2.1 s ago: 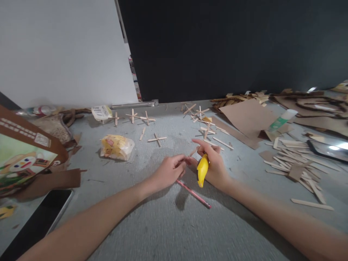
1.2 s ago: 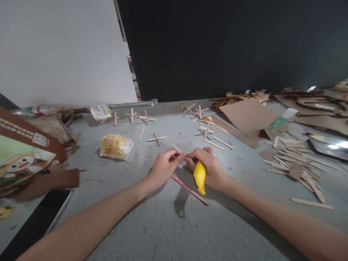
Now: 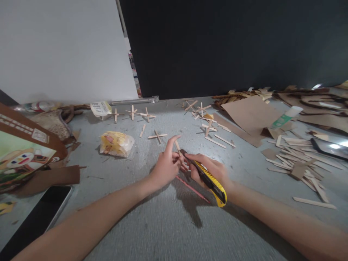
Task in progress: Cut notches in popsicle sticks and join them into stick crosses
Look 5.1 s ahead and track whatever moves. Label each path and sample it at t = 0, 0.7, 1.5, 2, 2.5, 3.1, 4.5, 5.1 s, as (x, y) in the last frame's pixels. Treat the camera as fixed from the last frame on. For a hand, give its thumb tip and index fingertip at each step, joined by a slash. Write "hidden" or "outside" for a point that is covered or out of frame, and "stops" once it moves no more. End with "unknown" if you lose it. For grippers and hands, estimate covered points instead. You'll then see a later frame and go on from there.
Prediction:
yellow and black utility knife: (207, 178) (205, 181) (201, 187) (201, 186) (203, 188) (207, 162) (206, 160) (210, 163)
wooden popsicle stick: (179, 151) (180, 152) (180, 153) (180, 152) (181, 153) (182, 154) (182, 152) (172, 147)
left hand: (186, 158)/(181, 138) (183, 161)/(184, 139) (182, 165)/(184, 140) (180, 166)/(182, 140) (182, 165)/(184, 144) (185, 147)/(173, 149) (185, 152)/(180, 158) (177, 142)/(173, 145)
right hand: (194, 166)/(186, 160) (191, 170)/(184, 161) (188, 172)/(177, 167) (188, 171)/(179, 167) (189, 173)/(178, 166) (190, 156)/(186, 150) (196, 152)/(189, 144) (197, 158)/(194, 146)

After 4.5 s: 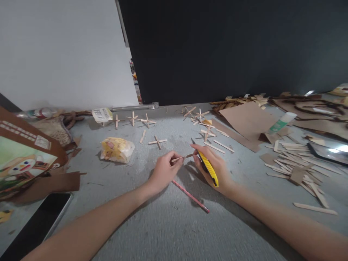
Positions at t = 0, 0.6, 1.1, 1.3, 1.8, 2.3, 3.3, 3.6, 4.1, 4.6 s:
yellow and black utility knife: (207, 165) (210, 169) (210, 171) (210, 171) (210, 173) (207, 179) (214, 183) (212, 183) stops
wooden popsicle stick: (183, 157) (172, 152) (178, 154) (178, 154) (179, 154) stops
left hand: (185, 157)/(181, 164) (178, 148)/(173, 150) (185, 162)/(178, 149) (184, 161)/(178, 149) (184, 165)/(180, 148) (185, 165)/(181, 149) (186, 165)/(180, 143) (186, 164)/(181, 144) stops
right hand: (196, 158)/(189, 150) (198, 163)/(194, 152) (197, 166)/(196, 161) (198, 166)/(196, 162) (198, 168)/(195, 164) (198, 171)/(191, 171) (203, 173)/(191, 172) (201, 173)/(192, 173) stops

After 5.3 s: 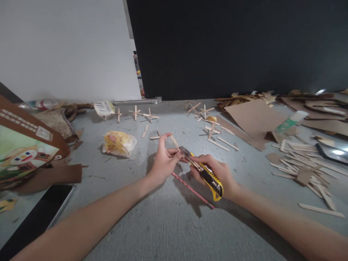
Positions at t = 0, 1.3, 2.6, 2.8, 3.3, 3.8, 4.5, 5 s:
yellow and black utility knife: (204, 172) (209, 169) (209, 167) (208, 168) (225, 170) (207, 172) stops
wooden popsicle stick: (177, 146) (177, 144) (179, 144) (178, 144) (182, 147) (188, 152) (188, 153) (191, 154)
red patterned pencil: (192, 190) (193, 191) (192, 190) (192, 190) (194, 192) (196, 195) stops
left hand: (187, 150)/(173, 137) (184, 150)/(175, 132) (188, 150)/(175, 133) (187, 149)/(175, 133) (192, 153)/(180, 135) (192, 162)/(188, 141) (191, 167)/(189, 141) (193, 168)/(193, 143)
right hand: (194, 170)/(192, 162) (196, 165)/(195, 159) (195, 166)/(196, 158) (194, 167)/(195, 159) (209, 163)/(203, 156) (195, 160)/(189, 155) (194, 161)/(190, 159) (193, 160)/(193, 161)

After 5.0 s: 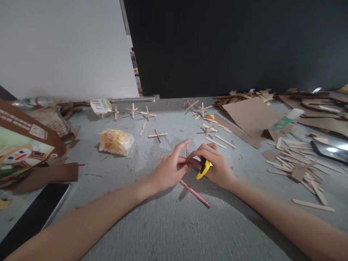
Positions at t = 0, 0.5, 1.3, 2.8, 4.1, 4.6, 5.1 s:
yellow and black utility knife: (203, 167) (201, 168) (197, 169) (203, 166) (215, 169) (211, 171) (211, 171)
wooden popsicle stick: (188, 152) (187, 152) (188, 153) (187, 152) (177, 147) stops
left hand: (190, 166)/(190, 141) (191, 167)/(190, 142) (189, 169)/(193, 145) (190, 165)/(190, 142) (186, 154)/(174, 138) stops
right hand: (190, 158)/(190, 159) (193, 159)/(188, 161) (197, 161)/(189, 165) (195, 157)/(191, 157) (200, 163)/(195, 158) (198, 165)/(192, 160) (198, 165)/(191, 160)

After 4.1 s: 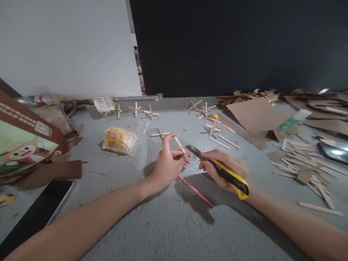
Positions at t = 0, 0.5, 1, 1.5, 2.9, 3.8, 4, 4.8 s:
right hand: (205, 162)/(200, 157) (203, 165)/(196, 159) (202, 164)/(195, 159) (199, 162)/(193, 154) (203, 155)/(197, 154) (197, 162)/(198, 156) stops

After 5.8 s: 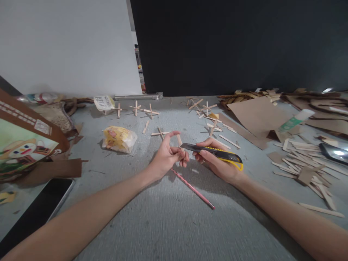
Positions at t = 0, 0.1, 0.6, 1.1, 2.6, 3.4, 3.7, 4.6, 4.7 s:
yellow and black utility knife: (215, 154) (217, 153) (209, 171) (207, 173) (231, 167) (219, 166) (218, 167) stops
wooden popsicle stick: (181, 144) (180, 144) (188, 148) (187, 149) (178, 145) (187, 142) stops
left hand: (191, 151)/(180, 134) (191, 150)/(179, 134) (195, 163)/(191, 139) (195, 158)/(187, 138) (187, 146)/(186, 150) (189, 151)/(188, 161) (187, 150)/(187, 161) stops
right hand: (201, 152)/(197, 149) (207, 149)/(201, 148) (195, 156)/(191, 156) (193, 159)/(194, 161) (218, 158)/(203, 151) (205, 157)/(196, 148) (205, 156)/(195, 149) (201, 156)/(195, 152) (201, 156)/(195, 151)

